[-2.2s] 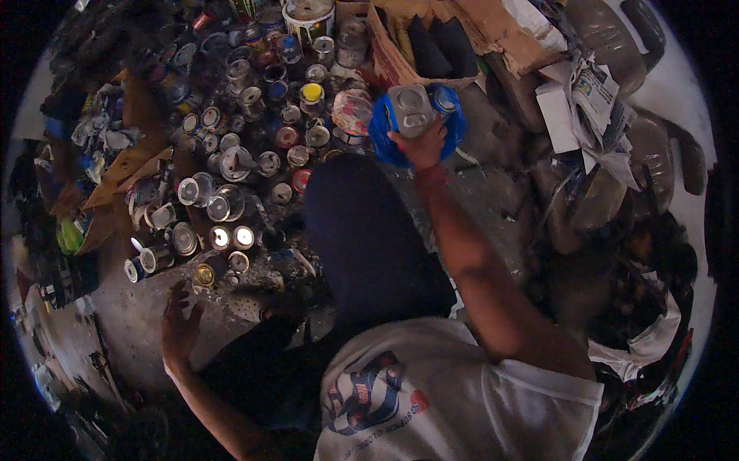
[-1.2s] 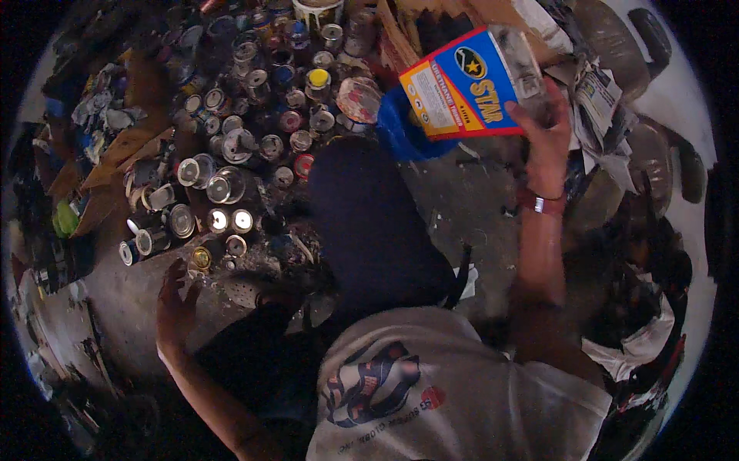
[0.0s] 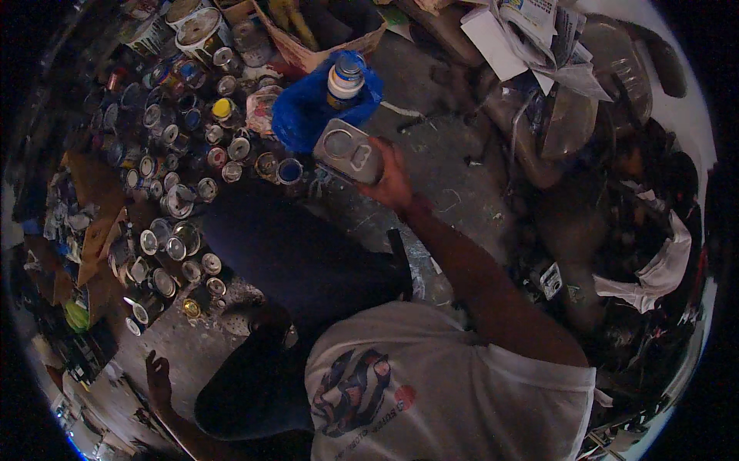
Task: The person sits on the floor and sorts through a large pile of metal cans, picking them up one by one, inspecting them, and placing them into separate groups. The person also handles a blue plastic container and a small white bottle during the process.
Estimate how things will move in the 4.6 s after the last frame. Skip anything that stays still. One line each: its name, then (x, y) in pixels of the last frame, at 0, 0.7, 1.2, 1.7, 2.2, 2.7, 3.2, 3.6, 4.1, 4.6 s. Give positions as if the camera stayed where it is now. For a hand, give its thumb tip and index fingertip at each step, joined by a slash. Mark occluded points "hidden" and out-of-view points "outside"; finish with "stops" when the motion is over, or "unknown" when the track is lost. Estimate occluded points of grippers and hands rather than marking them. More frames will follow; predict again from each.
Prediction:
left hand: (161, 362)/(149, 348) (186, 401)/(177, 389) (198, 410)/(190, 400) (198, 390)/(197, 390) (194, 374)/(192, 377) (197, 373)/(200, 376) (194, 369)/(195, 374) (186, 360)/(178, 360) (185, 353)/(176, 347) (183, 352)/(174, 345)
right hand: (359, 183)/(373, 137) (463, 172)/(473, 162) (470, 158)/(481, 150) (480, 147)/(491, 141) (482, 142)/(494, 136) (479, 141)/(490, 135) (480, 140)/(491, 135) (483, 142)/(494, 136) (470, 155)/(481, 150) (448, 178)/(458, 174)

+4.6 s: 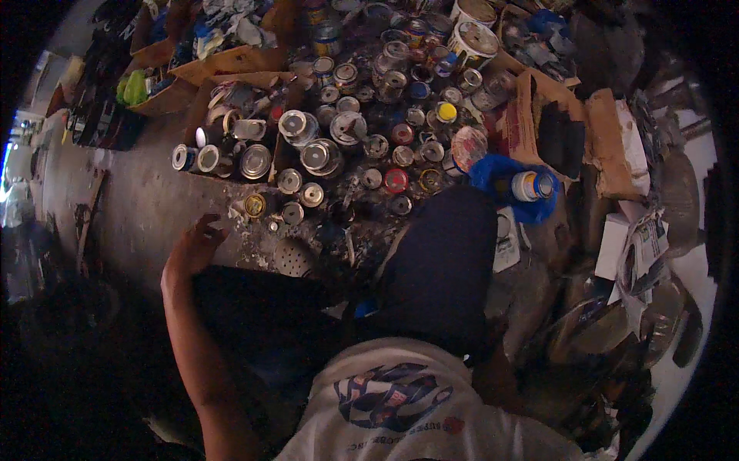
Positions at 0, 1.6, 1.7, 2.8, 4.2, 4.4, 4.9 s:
thin silver metal stirring stick: hidden hidden hidden (346, 207) (371, 207) (372, 202) (379, 208)
small crumpled white rag: (236, 211) (236, 211) (236, 211) (242, 210) (308, 231) (311, 223) (319, 220)
left hand: (224, 233)/(216, 218) (349, 199)/(343, 193) (348, 200)/(342, 194) (242, 206)/(241, 209) (312, 231)/(308, 224) (312, 225)/(311, 222) (322, 220)/(320, 215)
right hand: (512, 304)/(518, 307) (546, 299)/(551, 302) (553, 293)/(559, 297) (364, 210)/(360, 209) (395, 199)/(391, 193) (404, 198)/(393, 187) (415, 200)/(401, 191)

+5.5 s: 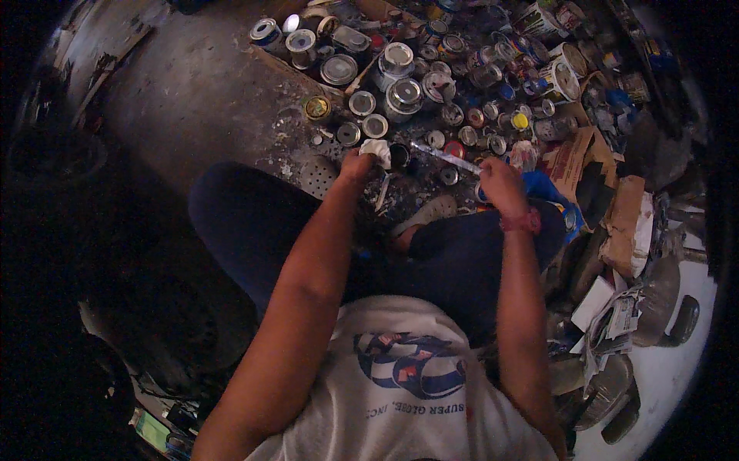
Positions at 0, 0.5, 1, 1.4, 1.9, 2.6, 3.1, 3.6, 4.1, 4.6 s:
thin silver metal stirring stick: (448, 158) (419, 140) (396, 147) (490, 170) (514, 203) (547, 155) (518, 156) (513, 165) hidden hidden
small crumpled white rag: (376, 151) (393, 129) (379, 126) (286, 98) (465, 136) hidden hidden hidden hidden hidden
long dark flat metal tool: hidden hidden hidden hidden (564, 294) (481, 286) (459, 284) (473, 291) (538, 249) (536, 224)
left hand: (379, 156)/(376, 147) (397, 139)/(397, 128) (380, 128)/(382, 126) (292, 100)/(291, 105) (496, 172)/(528, 149) (548, 186)/(551, 185) (520, 198)/(524, 195) (518, 199)/(522, 195) (516, 203)/(520, 197) (513, 206)/(516, 201)
right hand: (482, 169)/(482, 167) (442, 167)/(444, 169) (419, 172)/(421, 171) (506, 213)/(501, 208) (528, 211)/(542, 190) (492, 251)/(529, 247) (445, 282)/(448, 287) (454, 287)/(458, 287) (531, 279)/(519, 277) (521, 241)/(504, 240)

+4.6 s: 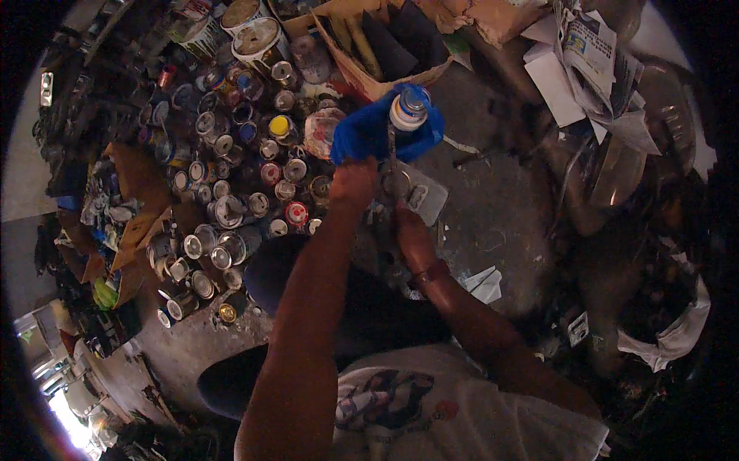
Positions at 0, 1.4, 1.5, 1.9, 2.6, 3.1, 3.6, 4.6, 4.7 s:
rectangular STAR metal can with blue and red label: (413, 192) (400, 191) (398, 189) (395, 189) (398, 192) (397, 189) (416, 194) (406, 192) (406, 192)
thin silver metal stirring stick: hidden hidden hidden hidden (309, 179) (292, 148) (333, 181) (344, 218) (343, 220)
long dark flat metal tool: (393, 165) (443, 153) (445, 155) (450, 160) (451, 156) (451, 163) (451, 185) (448, 231) (443, 229)
left hand: (367, 177)/(365, 168) (366, 171)/(359, 172) (367, 171)/(358, 173) (362, 162)/(357, 162) (365, 172)/(364, 165) (364, 165)/(355, 165) (395, 196)/(395, 189) (402, 226)/(403, 218) (404, 226)/(399, 222)
right hand: (400, 200)/(394, 214) (437, 188)/(432, 180) (435, 189)/(431, 179) (432, 190)/(429, 180) (433, 188)/(429, 180) (431, 193)/(430, 183) (463, 204)/(453, 203) (462, 269)/(455, 276) (460, 268)/(454, 275)

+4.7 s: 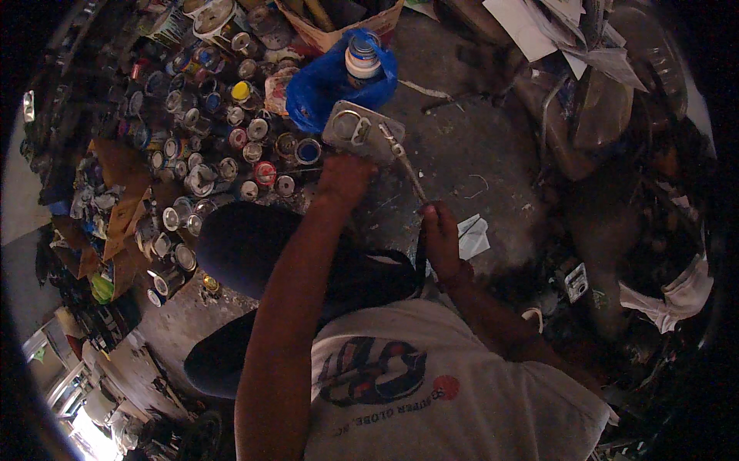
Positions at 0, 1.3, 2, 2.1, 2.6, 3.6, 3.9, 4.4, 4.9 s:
thin silver metal stirring stick: (305, 171) (308, 180) (273, 169) (267, 167) (235, 157) (307, 177) (308, 175) (309, 180) (308, 168)
long dark flat metal tool: (408, 169) (459, 189) (397, 178) (420, 184) (430, 154) (459, 162) (411, 200) (418, 199) (450, 173)
left hand: (367, 171)/(363, 168) (362, 176)/(360, 177) (364, 175)/(362, 173) (364, 175)/(363, 172) (323, 131)/(314, 123) (360, 177)/(361, 177) (361, 176)/(361, 176) (362, 176)/(359, 177) (367, 166)/(364, 165)
right hand: (429, 208)/(425, 218) (418, 219)/(418, 221) (411, 217)/(411, 222) (422, 211)/(420, 216) (422, 182)/(434, 175) (447, 198)/(437, 205) (422, 229)/(420, 236) (428, 231)/(427, 239) (432, 205)/(429, 211)

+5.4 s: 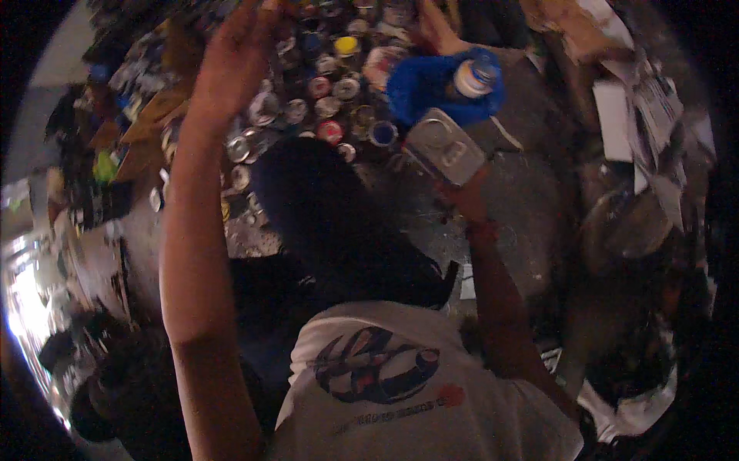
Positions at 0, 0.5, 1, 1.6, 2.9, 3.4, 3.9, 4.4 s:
rectangular STAR metal can with blue and red label: (443, 150) (460, 152) (486, 85) (348, 142) (306, 192) (303, 194) (318, 186) (314, 190)
thin silver metal stirring stick: (273, 150) (169, 161) (229, 166) (254, 191) (288, 191) stops
left hand: (275, 17)/(277, 15) (170, 174)/(179, 161) (228, 159)/(236, 160) (252, 183)/(257, 190) (267, 182)/(269, 183) (275, 183)/(275, 185) (271, 184)/(272, 185) (273, 189)/(273, 187)
right hand: (441, 183)/(476, 155) (477, 174)/(520, 146) (536, 102)/(584, 61) (387, 128)/(374, 77) (346, 185)/(325, 132) (346, 186)/(325, 137) (359, 179)/(337, 126) (356, 185)/(334, 132)

